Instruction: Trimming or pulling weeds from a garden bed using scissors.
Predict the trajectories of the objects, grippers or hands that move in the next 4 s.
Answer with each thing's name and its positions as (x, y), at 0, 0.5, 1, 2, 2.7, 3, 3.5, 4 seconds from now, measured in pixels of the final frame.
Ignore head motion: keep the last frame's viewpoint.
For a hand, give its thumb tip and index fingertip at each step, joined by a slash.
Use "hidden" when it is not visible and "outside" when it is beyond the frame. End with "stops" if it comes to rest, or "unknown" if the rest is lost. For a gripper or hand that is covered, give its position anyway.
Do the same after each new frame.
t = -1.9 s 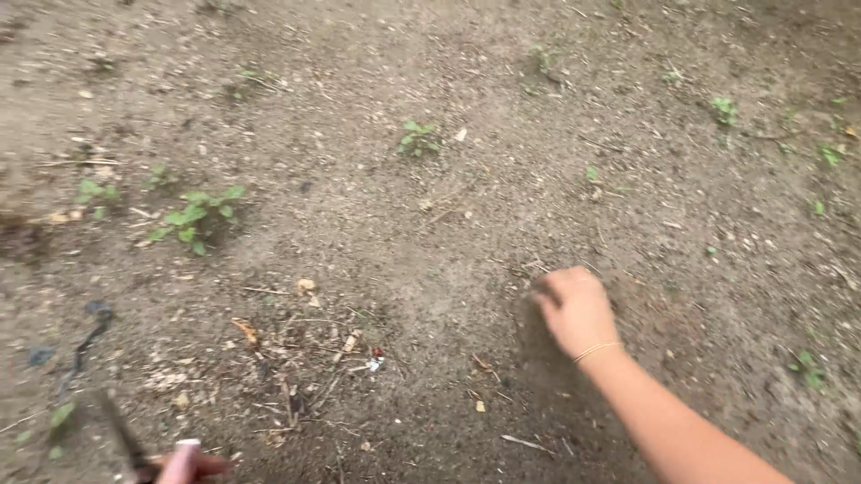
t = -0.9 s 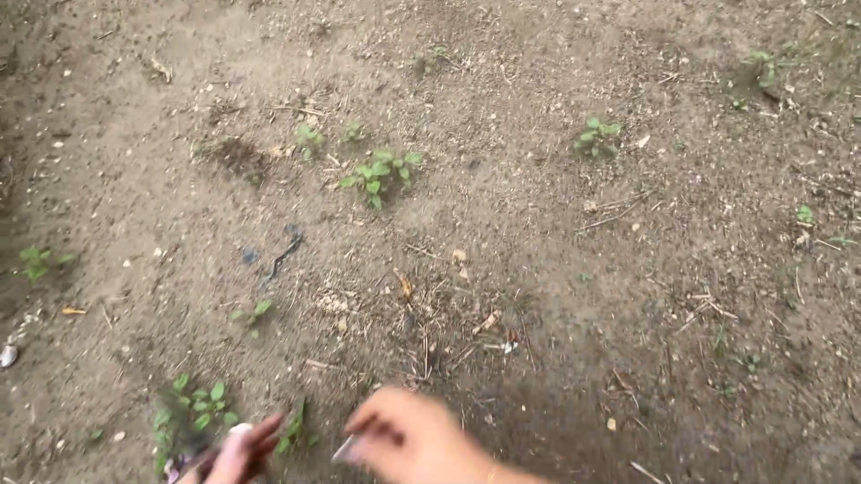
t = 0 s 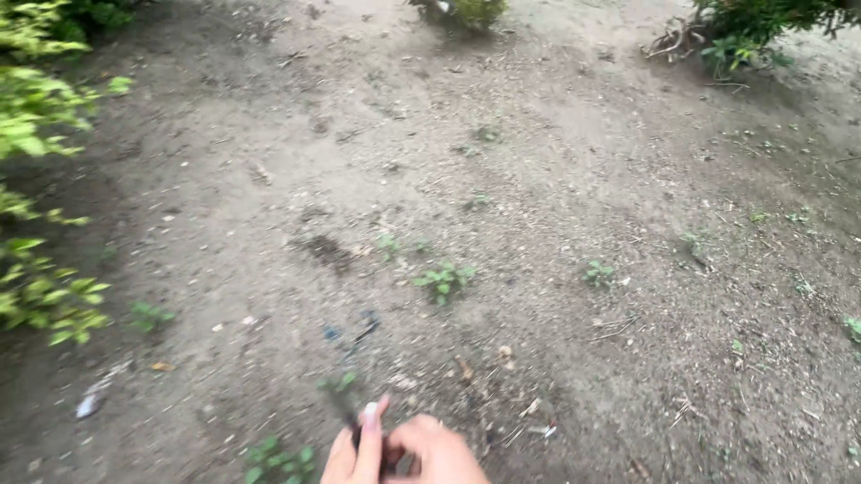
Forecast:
black-handled scissors: (358, 430) (352, 391) (476, 307) (458, 284) (480, 294) (483, 298) (495, 269) hidden
large broad-leaved green weed: (436, 282) (436, 282) (436, 282) (445, 314) (382, 334) (329, 312) stops
left hand: (367, 414)/(376, 402) (340, 378)/(360, 373) unknown
right hand: (390, 469)/(386, 460) (362, 414)/(375, 397) (491, 319)/(495, 307) (480, 282)/(474, 278) (502, 291)/(496, 286) (504, 291)/(501, 289) (513, 273)/(516, 278) (512, 276)/(515, 280)

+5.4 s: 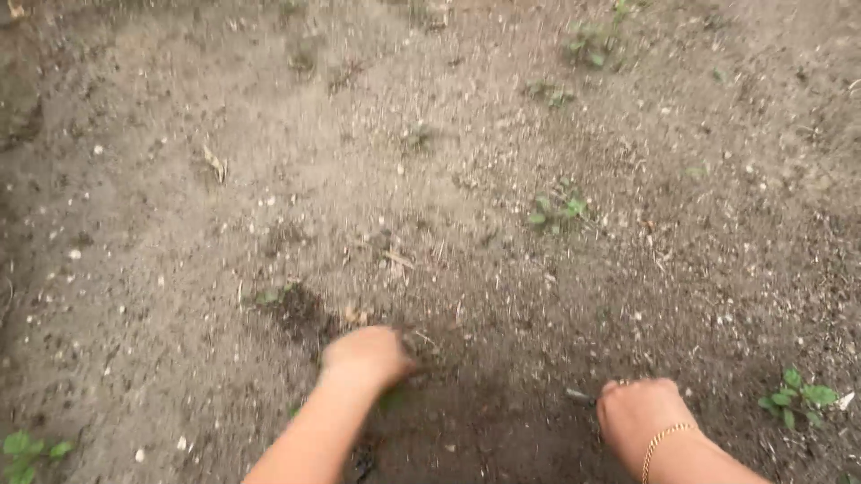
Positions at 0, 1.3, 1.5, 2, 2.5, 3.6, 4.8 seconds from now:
dark clump of weeds and soil: (293, 308) (297, 293) (299, 292) (300, 317) hidden (327, 384) hidden
left hand: (401, 344)/(387, 342) (318, 297)/(282, 318) (317, 298)/(289, 320) (303, 322)/(299, 339) (310, 292)/(269, 303) (264, 283)/(237, 291) (235, 474)/(250, 439)
right hand: (613, 407)/(624, 402) (616, 417)/(624, 407) (611, 411)/(625, 404) (607, 401)/(622, 403) (611, 410)/(622, 405) (615, 415)/(634, 412) (603, 370)/(609, 367)

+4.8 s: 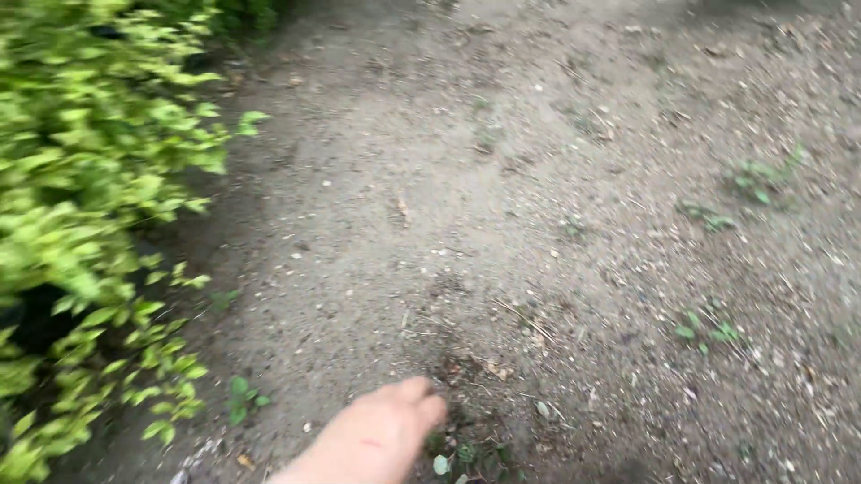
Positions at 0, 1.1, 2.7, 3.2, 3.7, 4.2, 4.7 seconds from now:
black-handled scissors: hidden hidden hidden (360, 329) (676, 343) (718, 362) (689, 334)
left hand: (421, 440)/(431, 418) (240, 293)/(233, 275) (409, 318)/(413, 296) unknown
right hand: outside (358, 403)/(367, 400) unknown

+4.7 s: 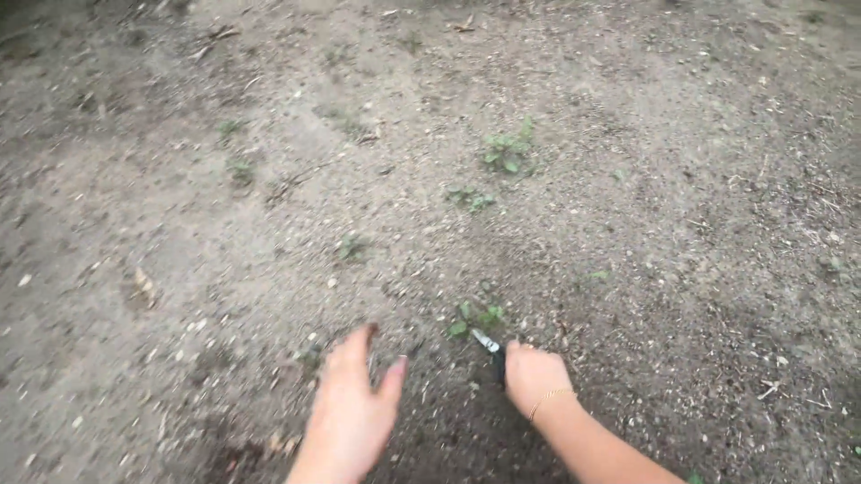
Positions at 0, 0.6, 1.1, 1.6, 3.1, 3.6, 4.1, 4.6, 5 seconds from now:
black-handled scissors: (494, 348) (512, 339) (523, 334) (501, 332) (537, 358) (545, 358) (543, 351) (589, 313) (594, 348)
left hand: (395, 366)/(361, 320) (374, 405)/(348, 362) (394, 409)/(367, 366) (387, 405)/(357, 367) (377, 388)/(350, 357) (374, 382)/(351, 347) (373, 386)/(348, 354) (376, 395)/(354, 361) (373, 392)/(352, 360)
right hand: (519, 364)/(521, 357) (524, 363)/(541, 348) (530, 363)/(552, 342) (519, 352)/(528, 331) (545, 387)/(568, 375) (549, 385)/(575, 368) (556, 377)/(571, 357) (597, 334)/(616, 330) (594, 375)/(617, 369)

